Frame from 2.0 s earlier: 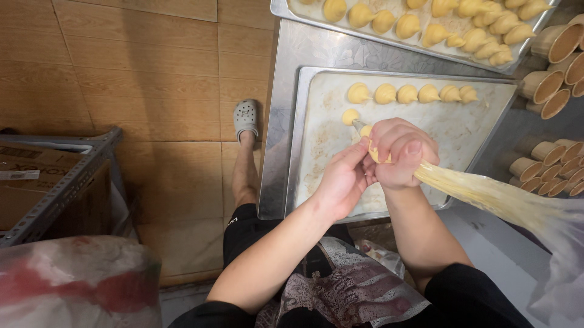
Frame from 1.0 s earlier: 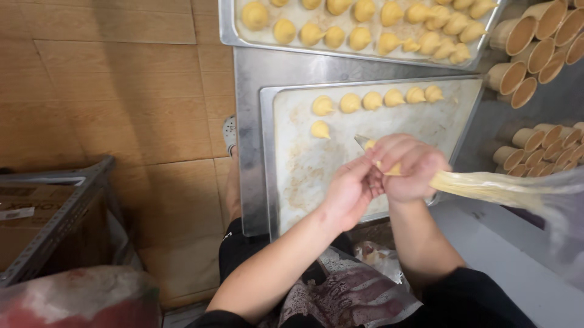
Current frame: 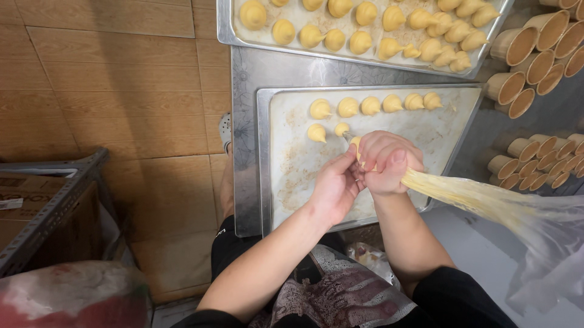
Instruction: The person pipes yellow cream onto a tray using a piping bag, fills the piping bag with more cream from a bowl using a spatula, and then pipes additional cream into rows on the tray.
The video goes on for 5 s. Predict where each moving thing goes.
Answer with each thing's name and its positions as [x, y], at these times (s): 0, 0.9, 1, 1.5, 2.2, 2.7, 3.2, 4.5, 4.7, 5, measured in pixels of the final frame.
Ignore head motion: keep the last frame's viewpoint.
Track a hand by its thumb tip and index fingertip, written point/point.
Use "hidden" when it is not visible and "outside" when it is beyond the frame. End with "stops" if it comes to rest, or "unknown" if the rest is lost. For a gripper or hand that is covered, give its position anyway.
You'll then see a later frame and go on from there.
clear plastic piping bag: [433, 186] [452, 193] [465, 195] [458, 179] [459, 181] [459, 182] [478, 191] [469, 181] [484, 190] [491, 179]
left hand: [350, 147]/[363, 154] [361, 151]/[373, 164] [372, 156]/[386, 168] [370, 147]/[380, 156] [371, 145]/[380, 157] [373, 145]/[381, 160] [397, 151]/[409, 164] [377, 155]/[386, 166] [387, 159]/[398, 175] [409, 156]/[419, 173]
right hand: [398, 151]/[381, 170] [423, 163]/[395, 176] [449, 168]/[412, 177] [435, 151]/[406, 171] [433, 146]/[407, 169] [432, 149]/[406, 171] [469, 161]/[438, 166] [451, 158]/[415, 173] [475, 169]/[432, 185] [489, 158]/[453, 168]

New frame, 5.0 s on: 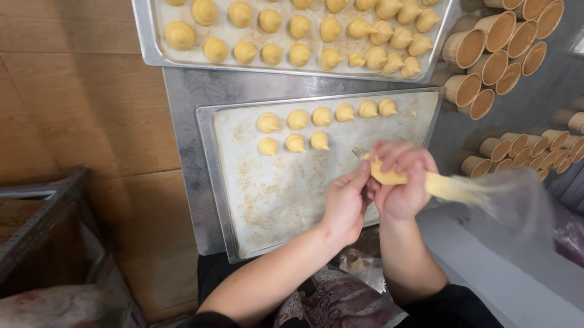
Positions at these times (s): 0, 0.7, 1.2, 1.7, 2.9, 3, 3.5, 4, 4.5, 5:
clear plastic piping bag: [438, 186] [427, 167] [427, 166] [428, 163] outside [460, 319] [432, 282] [455, 314] [475, 310] [497, 302]
left hand: [364, 165]/[374, 182] [349, 158]/[357, 164] [350, 155]/[358, 164] [351, 156]/[358, 168] [413, 240]/[424, 248] [411, 244]/[418, 251] [459, 276]/[462, 268] [474, 291]/[459, 308] [503, 280]/[486, 293] [523, 302]/[508, 315]
right hand: [429, 166]/[401, 177] [400, 144]/[376, 168] [398, 142]/[376, 167] [400, 140]/[379, 167] [414, 311]/[443, 272] outside/[414, 307] [411, 281]/[410, 282] [447, 317]/[446, 323] outside/[461, 322] outside/[486, 315]

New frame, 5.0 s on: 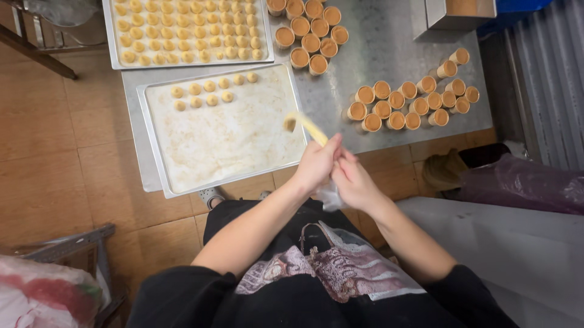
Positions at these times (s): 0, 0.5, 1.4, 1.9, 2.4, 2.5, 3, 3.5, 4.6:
clear plastic piping bag: [319, 141] [329, 169] [335, 153] [362, 145] [326, 124] [317, 127] [301, 129] [300, 111] [301, 107]
left hand: [338, 135]/[345, 158] [315, 129]/[311, 149] [312, 114]/[313, 123] [296, 114]/[316, 119] [257, 106]/[271, 112] [252, 101]/[264, 106] [262, 102]/[270, 108] [258, 96]/[267, 100] [259, 95]/[269, 98]
right hand: [333, 165]/[327, 162] [350, 189]/[354, 199] [379, 189]/[383, 196] [381, 156]/[372, 132] [295, 108]/[285, 114] [290, 114]/[280, 123] [283, 118]/[281, 132] [279, 103]/[281, 118] [282, 105]/[287, 112]

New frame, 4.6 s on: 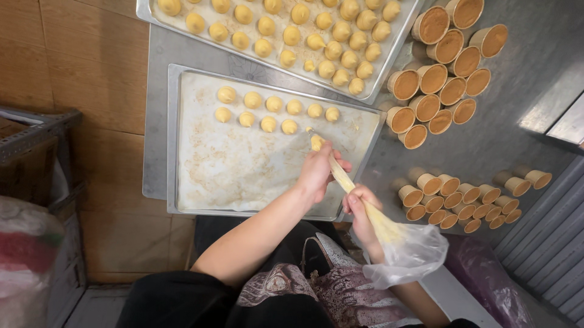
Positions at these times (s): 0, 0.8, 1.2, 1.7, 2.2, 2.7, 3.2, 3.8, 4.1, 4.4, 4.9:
clear plastic piping bag: [370, 210] [380, 197] [380, 198] [379, 178] [375, 181] [355, 163] [350, 162] [350, 163] [349, 164] [349, 165] [356, 173]
left hand: [327, 142]/[337, 155] [330, 145]/[342, 154] [315, 145]/[326, 156] [316, 147]/[328, 152] [304, 158]/[314, 166] [293, 169]/[301, 177] [283, 160]/[291, 172] stops
right hand: [351, 196]/[350, 203] [337, 153]/[335, 142] [333, 157]/[329, 145] [324, 144]/[320, 139] [337, 143]/[340, 134] [347, 152]/[332, 151] [350, 150]/[335, 149] [353, 152]/[336, 151] [352, 152]/[336, 153] [352, 153]/[336, 154] [356, 166]/[339, 163]

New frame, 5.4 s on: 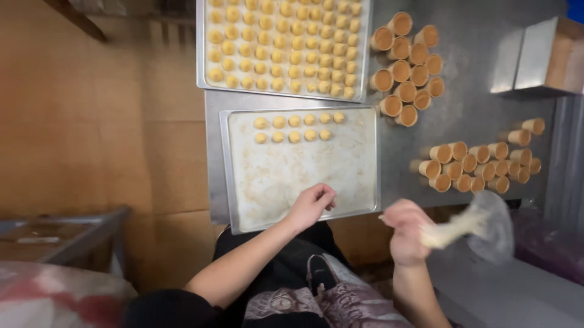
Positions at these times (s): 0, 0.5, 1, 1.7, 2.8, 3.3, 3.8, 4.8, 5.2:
clear plastic piping bag: [447, 233] [313, 200] outside outside hidden hidden hidden outside outside
left hand: [330, 193]/[332, 198] [322, 218]/[332, 208] outside/[0, 21] outside unknown
right hand: [409, 223]/[396, 229] [302, 267]/[289, 284] [88, 163]/[55, 178] outside unknown

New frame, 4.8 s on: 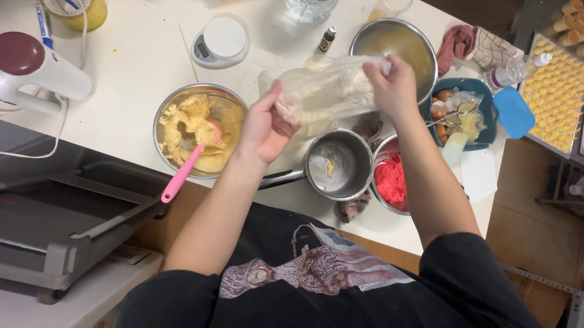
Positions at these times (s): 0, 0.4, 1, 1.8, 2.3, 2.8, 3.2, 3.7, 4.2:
clear plastic piping bag: [327, 91] [336, 96] [320, 110] [285, 77] [323, 100] [302, 108] [296, 87] [291, 99] [289, 88]
left hand: [278, 79]/[287, 85] [300, 79]/[306, 93] [267, 82]/[289, 86] [256, 49]/[274, 57] [285, 77]/[295, 81] [260, 96]/[265, 104] [262, 69]/[259, 72] [277, 70]/[270, 69] [280, 65]/[277, 65]
right hand: [366, 65]/[372, 67] [376, 44]/[373, 48] [373, 88]/[364, 96] [346, 136]/[333, 144] [380, 92]/[366, 87] [349, 89]/[340, 99] [333, 73]/[322, 79] [333, 97]/[323, 103] [328, 87]/[319, 95]

